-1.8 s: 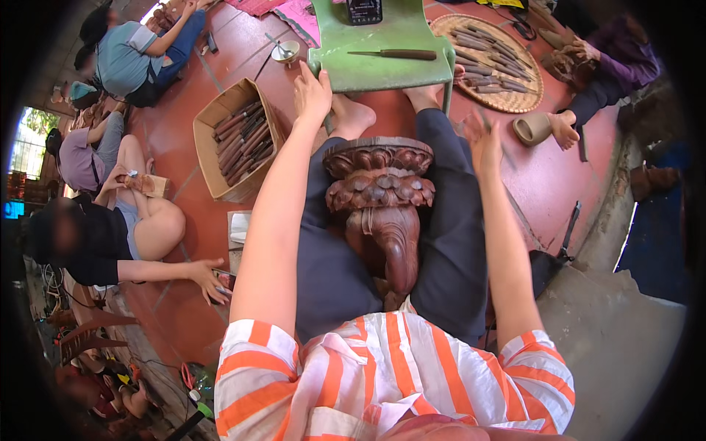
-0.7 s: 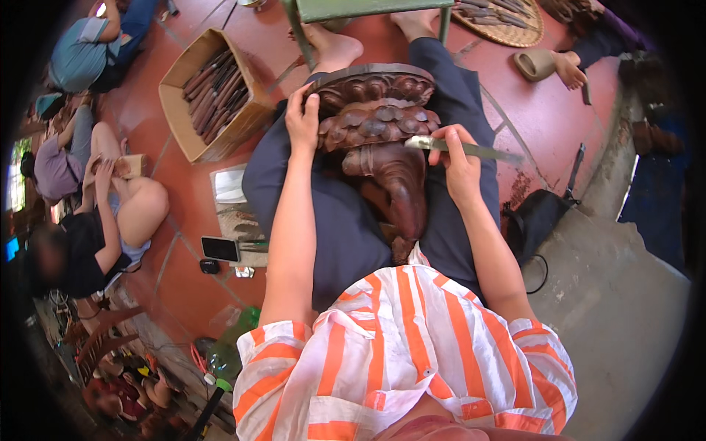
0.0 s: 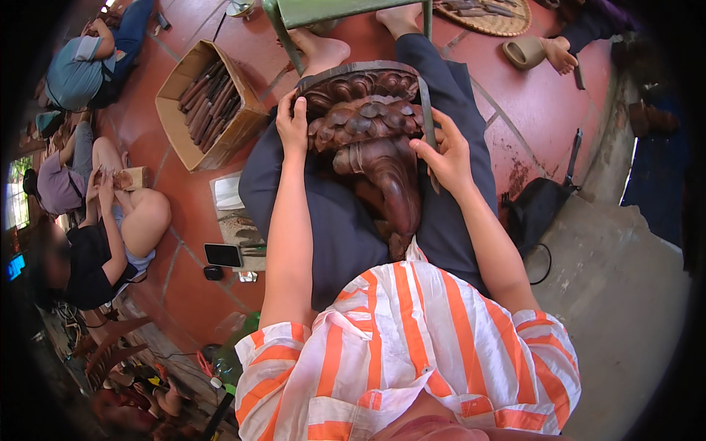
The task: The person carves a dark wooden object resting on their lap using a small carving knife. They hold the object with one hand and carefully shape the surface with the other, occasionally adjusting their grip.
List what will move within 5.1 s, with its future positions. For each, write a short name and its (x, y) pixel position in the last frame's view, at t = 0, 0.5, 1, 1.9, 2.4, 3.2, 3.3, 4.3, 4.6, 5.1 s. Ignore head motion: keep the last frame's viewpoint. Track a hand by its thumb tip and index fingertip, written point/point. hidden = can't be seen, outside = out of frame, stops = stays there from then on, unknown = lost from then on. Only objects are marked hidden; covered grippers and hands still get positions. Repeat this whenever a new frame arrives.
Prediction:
wide flat steel carving blade: (428, 132) (439, 124) (452, 130) (436, 124) (440, 104) (436, 101) (438, 105) (442, 125) (446, 145) (445, 138)
left hand: (300, 97)/(299, 91) (298, 98)/(296, 91) (300, 98)/(298, 91) (302, 97)/(298, 91) (302, 98)/(297, 92) (302, 98)/(299, 92) (302, 98)/(299, 92) (303, 97)/(299, 90) (334, 131)/(327, 108) (415, 174)/(400, 123)
right hand: (413, 141)/(425, 107) (433, 116)/(431, 105) (448, 118)/(430, 132) (393, 124)/(393, 123) (393, 112)/(395, 110) (393, 110)/(394, 106) (394, 113)/(394, 108) (403, 115)/(397, 117) (409, 133)/(407, 135) (405, 125)/(402, 125)

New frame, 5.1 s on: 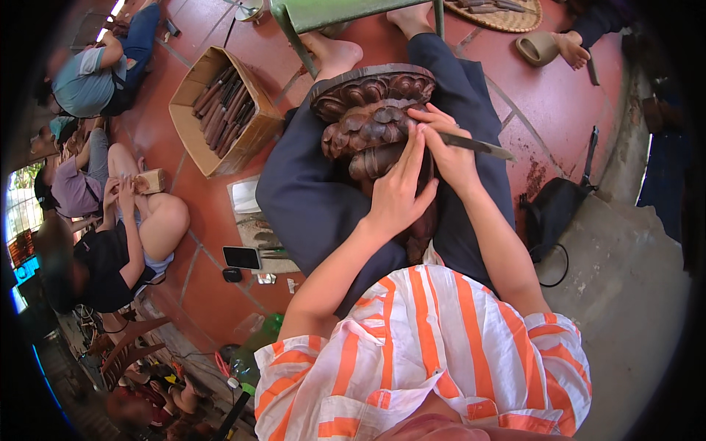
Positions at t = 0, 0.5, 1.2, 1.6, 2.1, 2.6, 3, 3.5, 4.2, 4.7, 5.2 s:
wide flat steel carving blade: (461, 142) (464, 146) (463, 141) (464, 136) (457, 139) (462, 123) (458, 124) (455, 125) (453, 123) (451, 123) (454, 131)
left hand: (432, 179)/(416, 128) (433, 186)/(420, 135) (435, 181)/(415, 133) (438, 177)/(417, 126) (432, 181)/(405, 133) (434, 175)/(412, 122) (434, 175)/(406, 124) (435, 177)/(404, 128) stops
right hand: (422, 130)/(418, 130) (425, 135)/(419, 131) (420, 132)/(415, 127) (422, 125)/(417, 122) (412, 129)/(409, 123) (419, 119)/(415, 113) (415, 117)/(413, 110) stops

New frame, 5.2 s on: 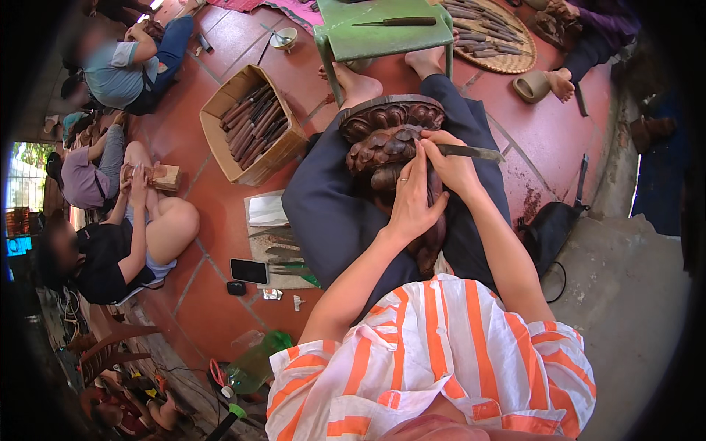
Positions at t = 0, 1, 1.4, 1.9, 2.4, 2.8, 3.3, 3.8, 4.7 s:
wide flat steel carving blade: (460, 151) (461, 141) (462, 132) (456, 152) (460, 142) (474, 159) (462, 143) (458, 155) (470, 168)
right hand: (425, 141)/(424, 138) (426, 139)/(428, 136) (428, 137)/(428, 135) (421, 141)/(424, 142) (424, 137)/(424, 138) (436, 146)/(433, 141) (424, 142)/(425, 141) (424, 141)/(424, 138) (433, 153)/(433, 150)

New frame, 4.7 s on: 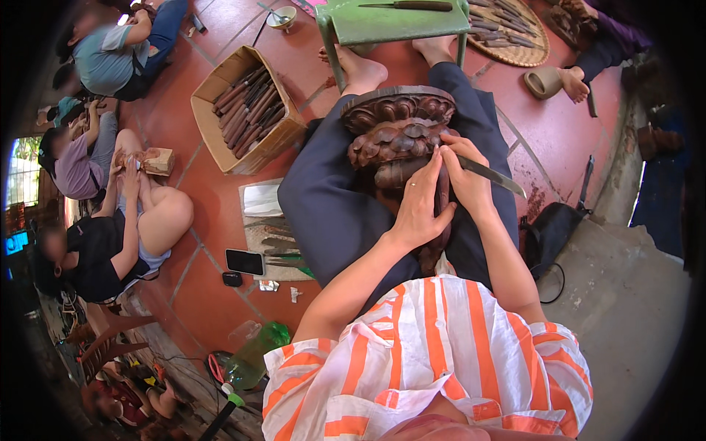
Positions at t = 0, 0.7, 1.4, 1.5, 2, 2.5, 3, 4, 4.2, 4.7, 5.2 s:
wide flat steel carving blade: (481, 170) (482, 168) (476, 178) (472, 183) (476, 174) (473, 188) (448, 220) (217, 254) (263, 260) hidden hidden
left hand: (451, 203)/(437, 153) (449, 197)/(439, 152) (443, 201)/(440, 156) (440, 202)/(436, 158) (443, 197)/(439, 153) (439, 204)/(439, 162) (448, 239)/(441, 207) (200, 237)/(225, 249) (251, 243)/(265, 263) (270, 238)/(269, 250) (296, 220)/(287, 231)
right hand: (443, 151)/(443, 147) (444, 150)/(441, 144) (444, 157)/(438, 155) (439, 161)/(436, 156) (443, 153)/(439, 149) (446, 164)/(440, 159) (439, 186)/(439, 172) (414, 198)/(412, 186) (409, 205)/(407, 196) (496, 424)/(476, 418) (491, 415)/(465, 413)

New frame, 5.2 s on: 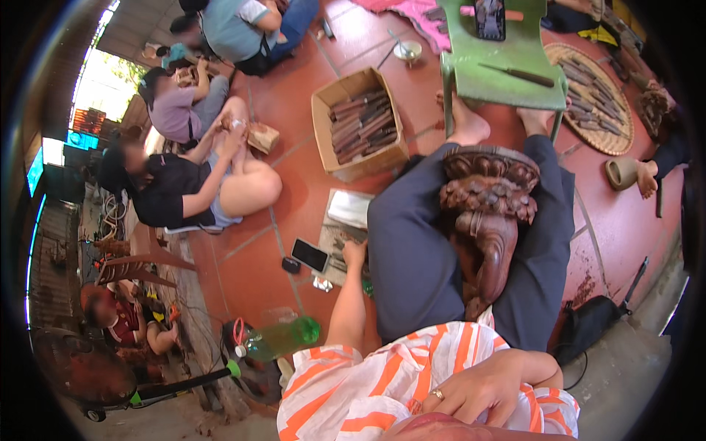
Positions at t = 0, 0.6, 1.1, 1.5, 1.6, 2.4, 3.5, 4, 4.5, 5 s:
narrow flat steel carving blade: hidden hidden (331, 218) (353, 180) (427, 223) (509, 273) (501, 259) stops
left hand: (369, 238)/(356, 245) (358, 237)/(348, 241) (338, 221)/(334, 225) (365, 193)/(364, 192) (434, 220)/(435, 218) (528, 319)/(519, 305) (525, 286)/(502, 285) (523, 283)/(505, 284) (529, 279)/(510, 282) (531, 277)/(513, 282)
right hand: outside/(457, 440) outside/(472, 438) (515, 417)/(482, 414) (511, 378)/(485, 375) (500, 278)/(490, 270) (501, 243)/(513, 228) (495, 227)/(506, 214) (494, 225)/(508, 214) (494, 225)/(505, 215) (493, 227)/(502, 216)

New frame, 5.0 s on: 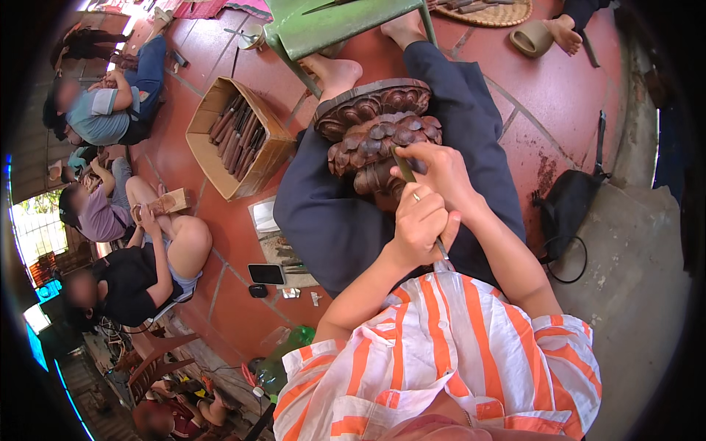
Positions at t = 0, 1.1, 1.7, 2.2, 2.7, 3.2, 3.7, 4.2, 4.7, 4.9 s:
dark carved wooden sculpture: (387, 158) (386, 157) (388, 159) (385, 158) (384, 158) (386, 159) (389, 157) (388, 152) (391, 144) (394, 147)
narrow flat steel carving blade: (419, 200) (422, 197) (431, 198) (434, 196) (438, 203) (436, 198) (471, 176) (499, 158) (511, 165) (524, 167)
left hand: (459, 211)/(439, 226) (463, 209)/(446, 223) (474, 208)/(457, 223) (474, 208)/(459, 222) (477, 215)/(459, 227) (476, 206)/(458, 218) (486, 232)/(488, 207) (342, 102)/(316, 84) (348, 84)/(338, 92) (348, 89)/(341, 95)
right hand: (395, 173)/(402, 155) (399, 175)/(401, 154) (403, 174)/(402, 153) (403, 176)/(405, 155) (404, 175)/(408, 158) (404, 162)/(413, 150) (419, 183)/(422, 173) (468, 143)/(458, 149) (484, 148)/(472, 150) (500, 146)/(488, 146)

